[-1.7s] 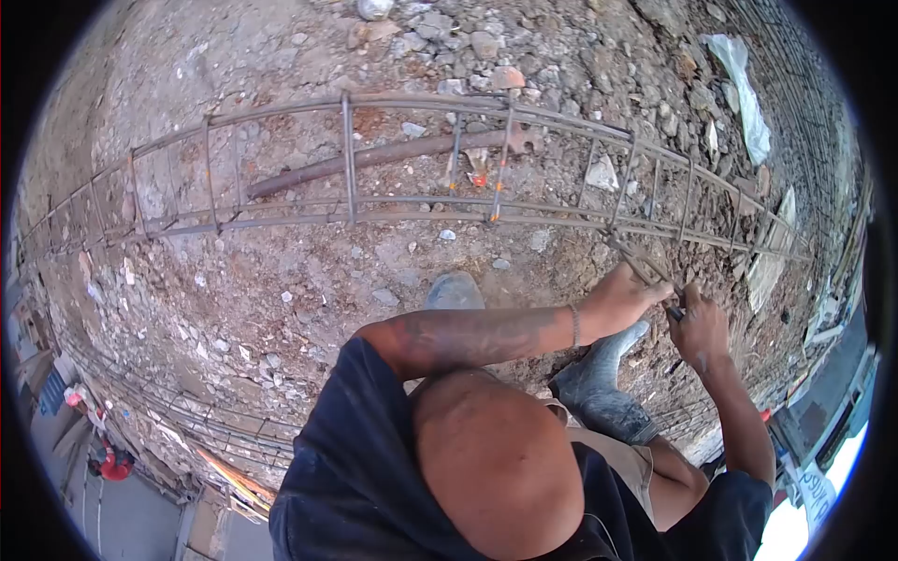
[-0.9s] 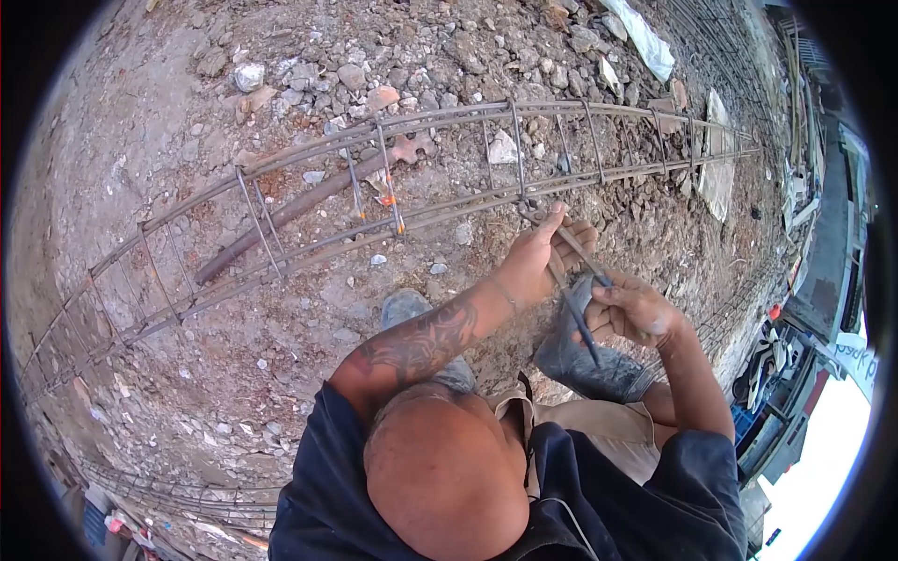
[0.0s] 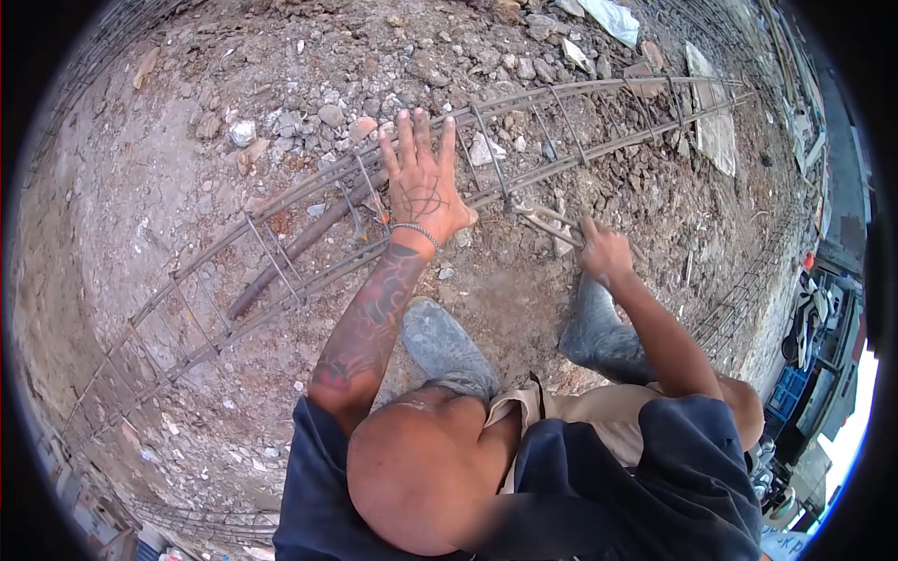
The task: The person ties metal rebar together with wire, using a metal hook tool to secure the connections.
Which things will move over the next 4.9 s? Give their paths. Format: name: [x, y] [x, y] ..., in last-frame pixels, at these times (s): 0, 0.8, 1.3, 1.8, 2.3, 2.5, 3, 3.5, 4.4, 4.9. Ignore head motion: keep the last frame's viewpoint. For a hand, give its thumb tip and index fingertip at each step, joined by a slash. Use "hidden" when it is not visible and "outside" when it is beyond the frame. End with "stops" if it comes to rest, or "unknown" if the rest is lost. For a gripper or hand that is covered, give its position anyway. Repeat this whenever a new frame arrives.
long-handled metal tying pincers: [554, 224] [540, 275] [559, 191] [550, 251] [553, 246] [550, 246] [559, 248] [537, 265] [319, 219] [518, 239]
thin bundle of tie wire: hidden hidden hidden [523, 267] [513, 235] [532, 262] [541, 249] hidden hidden hidden
left hand: [470, 204]/[449, 118] [472, 207]/[444, 124] [473, 198]/[457, 115] [476, 196]/[460, 114] [536, 224]/[529, 231] [553, 224]/[552, 240] [563, 213]/[565, 247] [454, 210]/[438, 117] [429, 221]/[445, 151] [423, 213]/[450, 155]
right hand: [579, 239]/[588, 228] [539, 307]/[537, 321] [586, 180]/[594, 176] [556, 265]/[549, 266] [554, 268]/[547, 265] [557, 278]/[549, 267] [560, 263]/[561, 265] [560, 262]/[578, 291] [449, 184]/[428, 198] [550, 273]/[559, 288]

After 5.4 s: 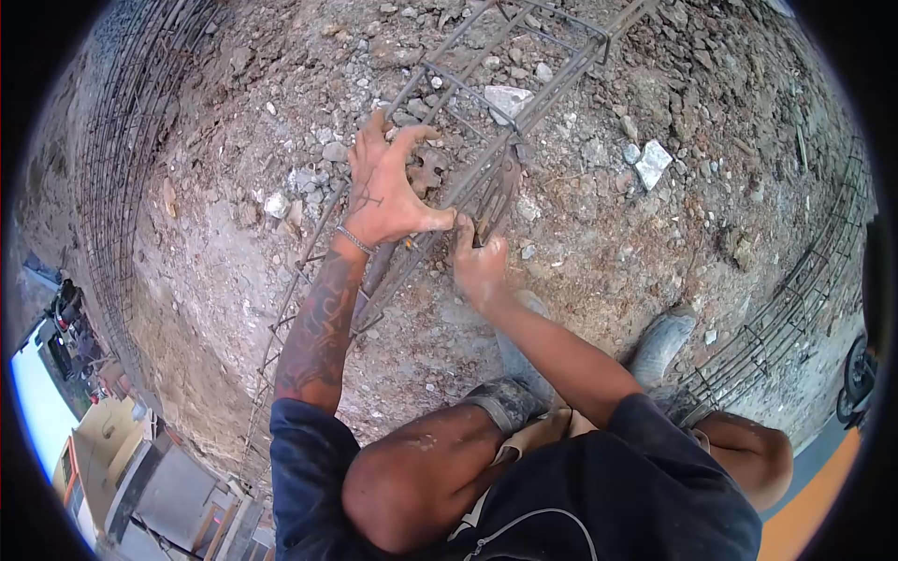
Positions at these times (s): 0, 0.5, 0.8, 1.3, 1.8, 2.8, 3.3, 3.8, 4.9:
long-handled metal tying pincers: [490, 210] [619, 113] [605, 143] [617, 187] [617, 187] [617, 187] [595, 174] [621, 178] outside
thin bundle of tie wire: hidden hidden hidden [520, 156] [507, 150] [504, 143] [437, 152] hidden hidden
left hand: [442, 211]/[432, 133] [455, 218]/[441, 146] [518, 186]/[528, 149] [519, 149]/[524, 142] [498, 133]/[505, 133] [504, 137]/[511, 143] [459, 141]/[460, 159] [482, 98]/[472, 124] outside
right hand: [461, 221]/[459, 230] [683, 111]/[689, 103] [658, 172]/[647, 144] [536, 128]/[539, 123] [526, 115]/[509, 111] [537, 161]/[535, 147] [570, 185]/[584, 174] [618, 220]/[621, 191] outside

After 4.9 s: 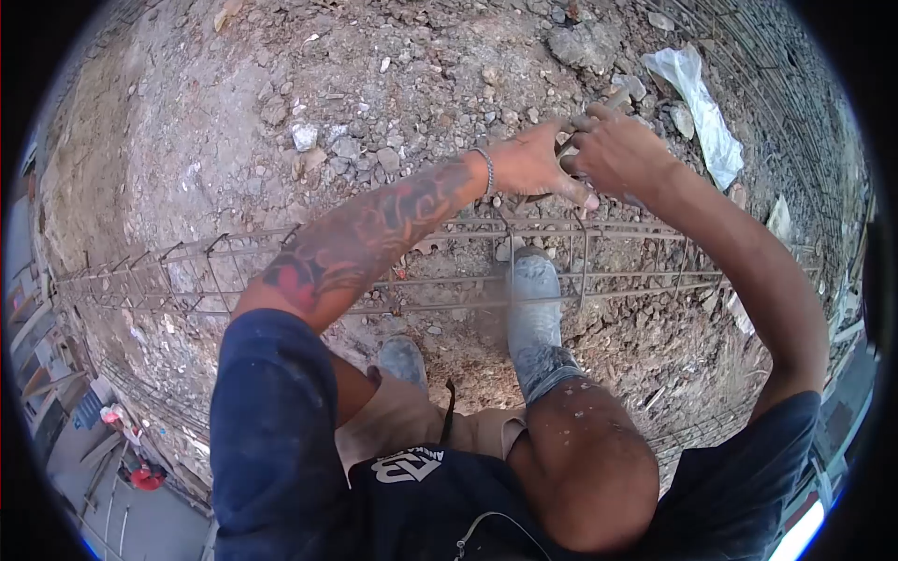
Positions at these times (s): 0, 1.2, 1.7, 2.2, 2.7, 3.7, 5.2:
long-handled metal tying pincers: [592, 118] [538, 115] [557, 120] [610, 302] [613, 290] [601, 287] [617, 196]
left hand: [586, 208]/[568, 145] [549, 192]/[528, 133] [553, 213]/[544, 170] [584, 287]/[570, 268] [588, 282]/[587, 276] [563, 237]/[578, 256] [515, 236]/[520, 218]
right hand: [580, 162]/[580, 159] [485, 126]/[514, 119] [490, 102]/[500, 124] [591, 350]/[599, 328] [588, 316]/[602, 310] [593, 296]/[617, 292] [620, 231]/[625, 221]

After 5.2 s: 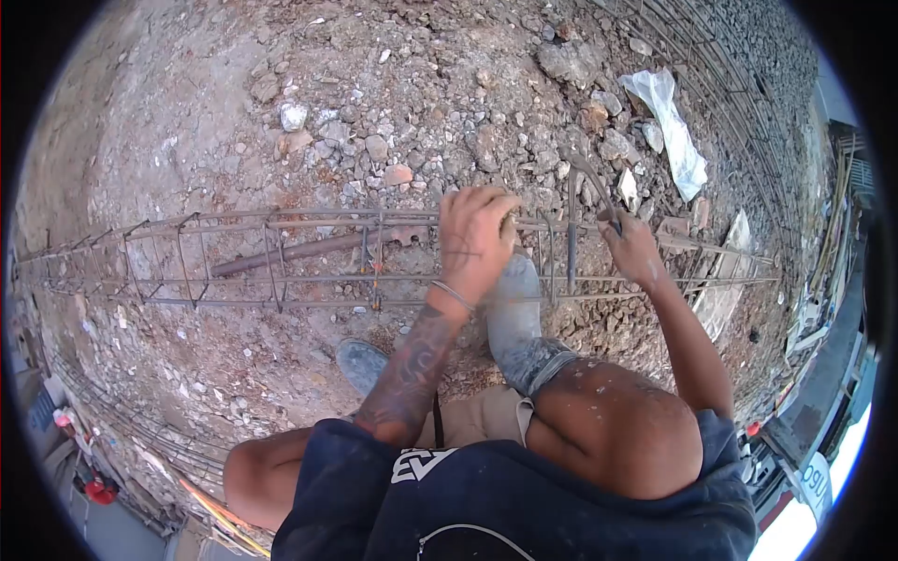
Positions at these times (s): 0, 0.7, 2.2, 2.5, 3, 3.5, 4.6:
long-handled metal tying pincers: [599, 194] [593, 161] [593, 161] [565, 165] [593, 133] [414, 217] [297, 184]
thin bundle of tie wire: [507, 224] [499, 224] [352, 180] [359, 261] [364, 233] [370, 196] hidden
left hand: [511, 219]/[516, 201] [509, 226]/[503, 221] [382, 168]/[378, 168] [389, 265]/[349, 246] [397, 243]/[383, 242] [366, 125]/[377, 156] [285, 139]/[322, 132]
right hand: [602, 225]/[605, 217] [515, 243]/[518, 227] [502, 256]/[495, 250] [556, 170]/[566, 145] [580, 146]/[589, 135] [433, 204]/[432, 198] [271, 219]/[295, 209]

